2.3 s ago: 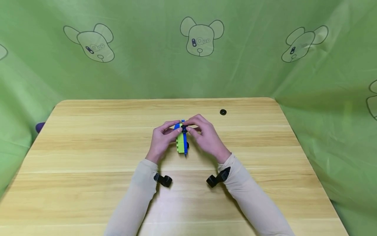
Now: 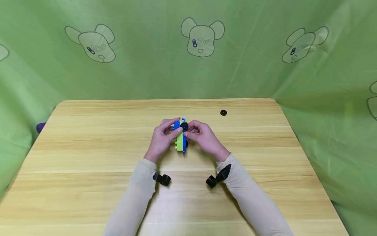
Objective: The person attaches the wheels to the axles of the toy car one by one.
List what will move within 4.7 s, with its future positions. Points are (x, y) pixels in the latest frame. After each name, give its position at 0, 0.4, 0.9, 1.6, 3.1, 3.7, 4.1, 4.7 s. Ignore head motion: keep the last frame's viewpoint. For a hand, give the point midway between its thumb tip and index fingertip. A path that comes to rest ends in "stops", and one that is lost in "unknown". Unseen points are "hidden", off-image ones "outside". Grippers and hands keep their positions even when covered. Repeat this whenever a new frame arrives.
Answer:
black toy wheel: (223, 113) (223, 113) (223, 113) (223, 113) (224, 112) (224, 114) (220, 116) (216, 121)
right hand: (194, 131) (196, 130) (196, 129) (218, 122) (232, 111) (232, 113) (229, 117) (225, 121)

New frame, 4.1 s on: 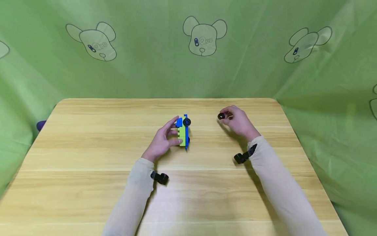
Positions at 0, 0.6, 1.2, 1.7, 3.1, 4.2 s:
black toy wheel: (221, 116) (217, 120) (212, 126) (208, 130) (194, 140) (188, 141)
right hand: (230, 117) (226, 121) (222, 127) (217, 131) (203, 141) (197, 142)

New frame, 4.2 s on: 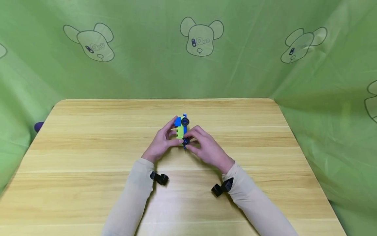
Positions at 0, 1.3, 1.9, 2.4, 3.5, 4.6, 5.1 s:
black toy wheel: (185, 121) (185, 120) (184, 118) (183, 117) (174, 113) (175, 114) (173, 117)
black toy wheel: (186, 141) (186, 140) (186, 139) (186, 137) (187, 128) (193, 120) (191, 121)
left hand: (189, 128) (190, 127) (189, 125) (187, 123) (180, 120) stops
right hand: (195, 142) (196, 137) (196, 136) (197, 134) (197, 134) (205, 124) (203, 126)

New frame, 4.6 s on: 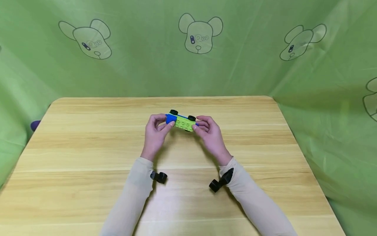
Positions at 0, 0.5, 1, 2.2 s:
green and blue toy car: (181, 123) (179, 123) (181, 117) (181, 109)
left hand: (179, 120) (179, 119) (179, 113) (181, 108)
right hand: (204, 122) (202, 124) (202, 116) (200, 108)

